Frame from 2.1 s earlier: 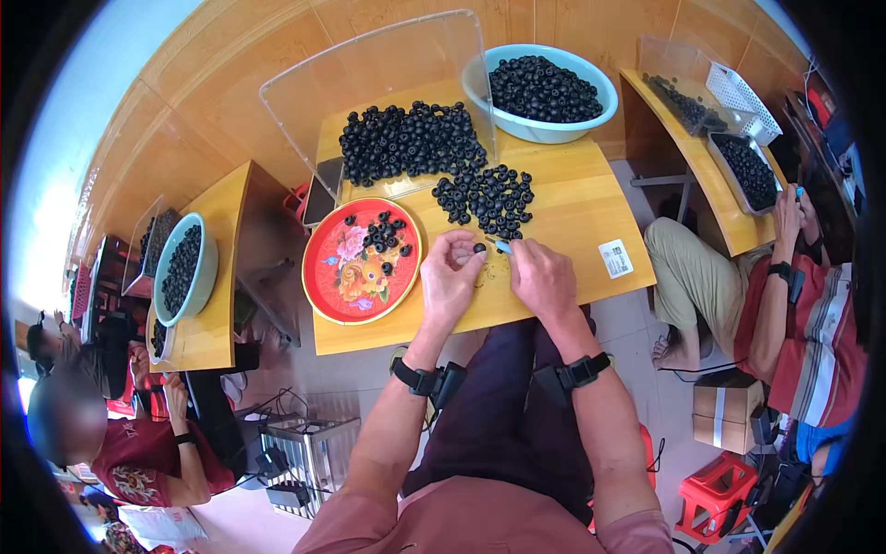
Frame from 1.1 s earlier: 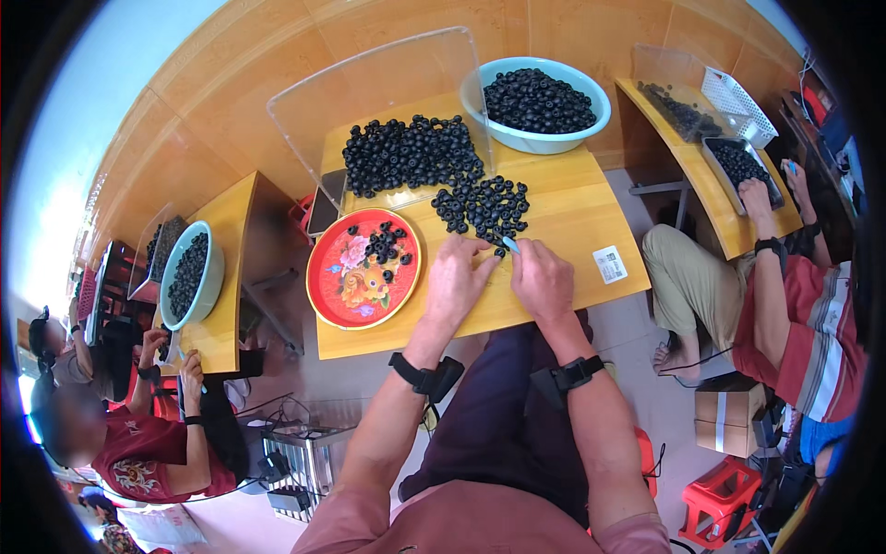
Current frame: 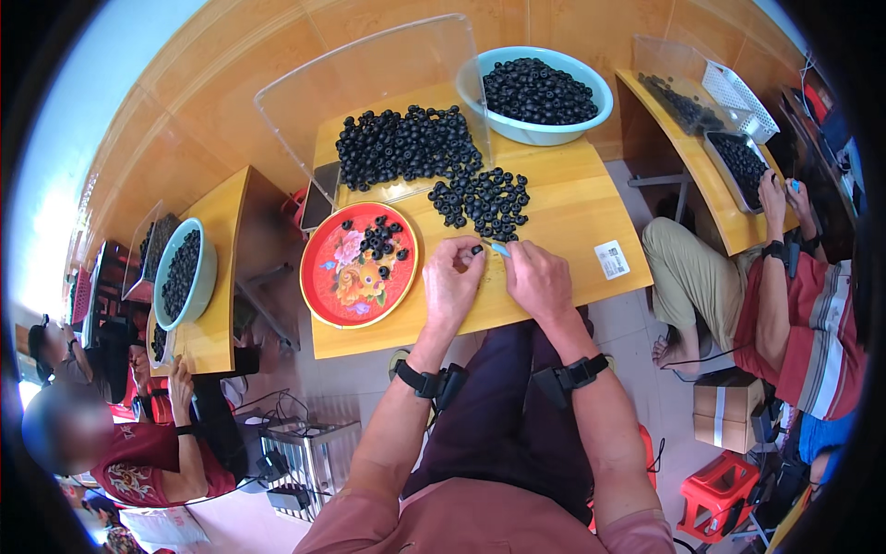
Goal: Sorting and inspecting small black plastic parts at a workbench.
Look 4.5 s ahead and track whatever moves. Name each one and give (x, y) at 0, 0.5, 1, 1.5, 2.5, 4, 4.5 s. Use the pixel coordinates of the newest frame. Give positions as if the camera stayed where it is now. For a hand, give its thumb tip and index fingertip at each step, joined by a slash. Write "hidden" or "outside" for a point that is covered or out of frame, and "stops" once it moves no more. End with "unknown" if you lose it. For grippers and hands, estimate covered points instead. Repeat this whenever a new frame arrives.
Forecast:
small blue-handled trimming knife: (500, 249) (497, 252) (495, 253) (499, 248) (495, 254) (517, 234) (505, 244)
small black plastic part: hidden hidden hidden hidden hidden (495, 239) (474, 246)
left hand: (482, 255)/(472, 243) (480, 254)/(470, 237) (482, 257)/(471, 234) (484, 255)/(471, 239) (484, 257)/(471, 242) (496, 246)/(502, 232) (479, 253)/(471, 239)
right hand: (507, 255)/(513, 255) (506, 258)/(511, 258) (506, 260)/(508, 255) (508, 254)/(512, 254) (504, 259)/(508, 258) (522, 241)/(526, 240) (514, 251)/(520, 254)

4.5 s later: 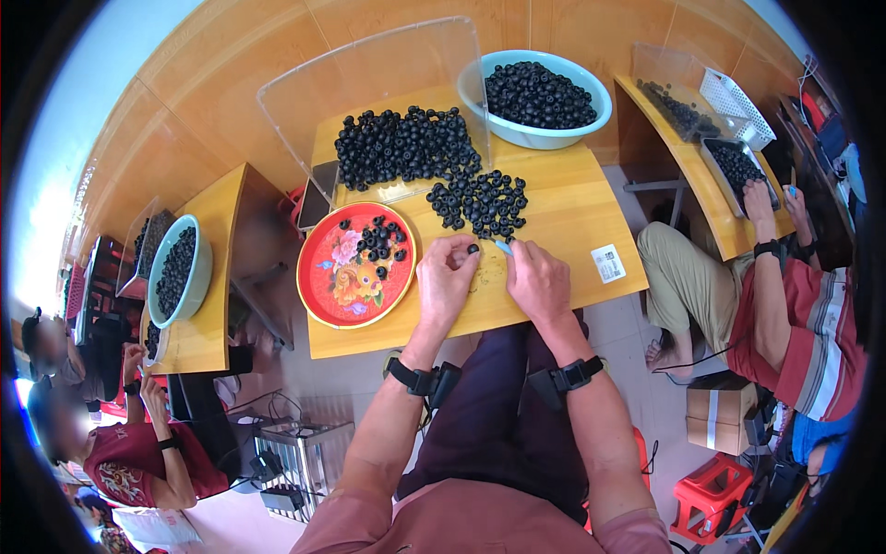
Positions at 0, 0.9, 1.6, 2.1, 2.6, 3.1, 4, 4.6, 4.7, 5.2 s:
small blue-handled trimming knife: (503, 247) (493, 255) (506, 242) (509, 239) (508, 238) (506, 242) (489, 258) (494, 249) stops
small black plastic part: (472, 248) (478, 252) (451, 253) hidden hidden hidden hidden hidden hidden hidden
left hand: (477, 255)/(468, 241) (481, 258)/(472, 239) (452, 255)/(448, 246) (456, 242)/(459, 231) (484, 249)/(485, 237) (470, 254)/(463, 245) (476, 260)/(468, 243) (472, 256)/(460, 245) (469, 255)/(457, 244) (472, 255)/(465, 243)

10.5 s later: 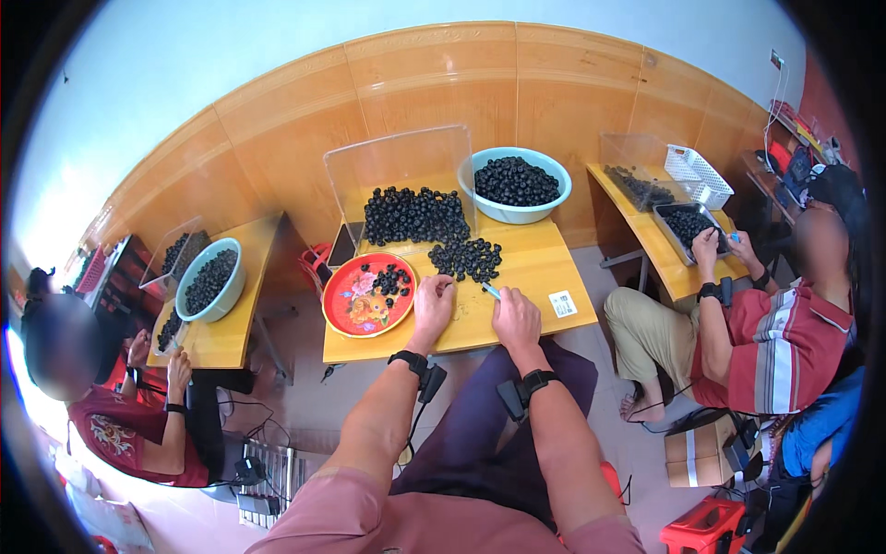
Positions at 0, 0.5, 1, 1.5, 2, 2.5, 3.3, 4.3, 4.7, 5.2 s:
small blue-handled trimming knife: (493, 292) (494, 296) (498, 300) (507, 302) (501, 307) (493, 309) stops
small black plastic part: (448, 283) (450, 286) (457, 293) (463, 294) hidden hidden hidden hidden hidden hidden
bunch of black plastic parts: (467, 259) (467, 259) (467, 259) (467, 259) (467, 259) (467, 259) (476, 266) (483, 273) (476, 279) (473, 273)
left hand: (452, 287)/(448, 281) (452, 288)/(450, 285) (461, 294)/(461, 289) (464, 295)/(465, 287) (404, 286)/(402, 278) (469, 255)/(461, 232) (465, 259)/(450, 240) (485, 268)/(483, 251) (494, 264)/(496, 252) (451, 313)/(443, 305)

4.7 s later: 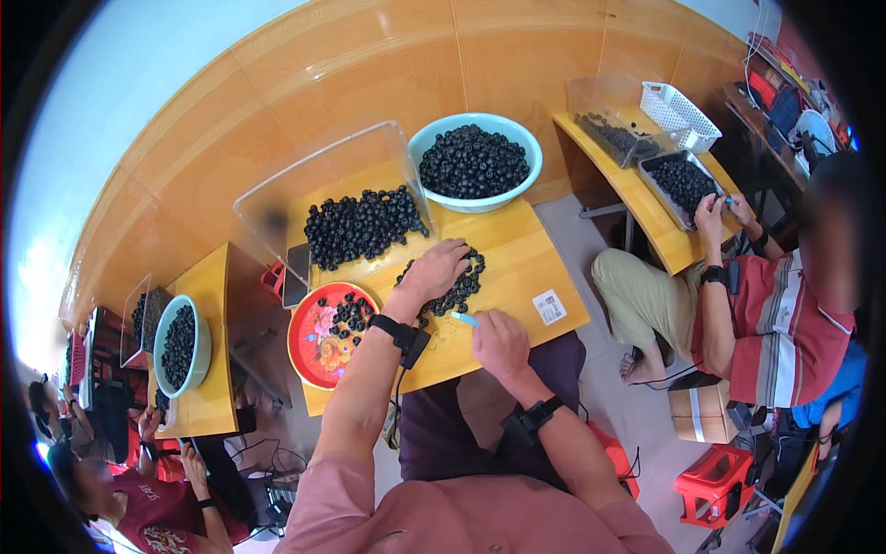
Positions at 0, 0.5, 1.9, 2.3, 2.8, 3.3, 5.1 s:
small black plastic part: hidden (425, 320) (440, 319) (444, 323) (446, 325) (442, 323) (425, 316)
left hand: (466, 261)/(466, 244) (428, 328)/(417, 320) (444, 325)/(435, 316) (448, 329)/(440, 315) (448, 331)/(437, 318) (446, 328)/(438, 315) (426, 323)/(423, 309)

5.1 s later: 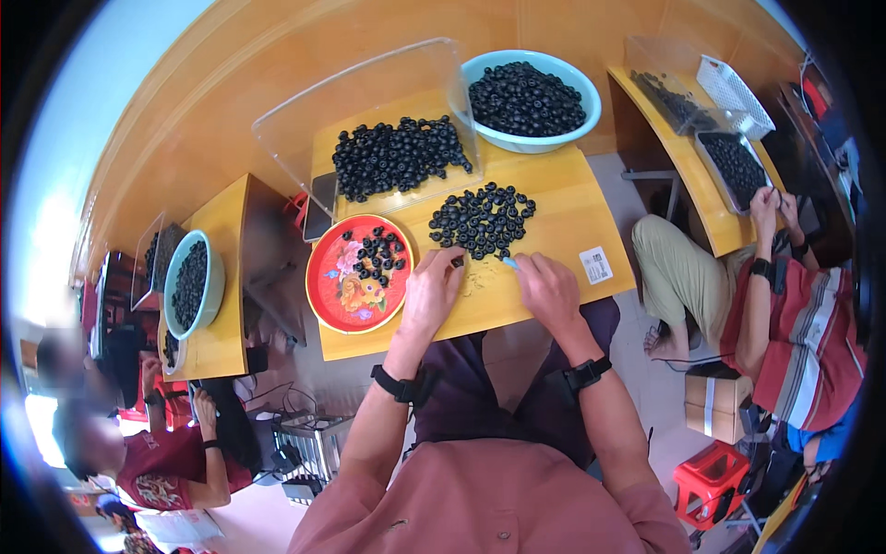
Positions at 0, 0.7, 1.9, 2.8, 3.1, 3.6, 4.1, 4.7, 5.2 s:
small black plastic part: (458, 262) (477, 270) (483, 277) (388, 256) hidden hidden hidden hidden hidden
small black plastic part: hidden hidden hidden (456, 254) (456, 250) (451, 254) (473, 263) (473, 273) (474, 275)
left hand: (458, 270)/(457, 254) (482, 273)/(480, 258) (488, 279)/(478, 263) (394, 263)/(390, 248) (453, 258)/(454, 243) (454, 263)/(446, 249) (475, 269)/(467, 259) (478, 277)/(474, 266) (478, 278)/(477, 269)

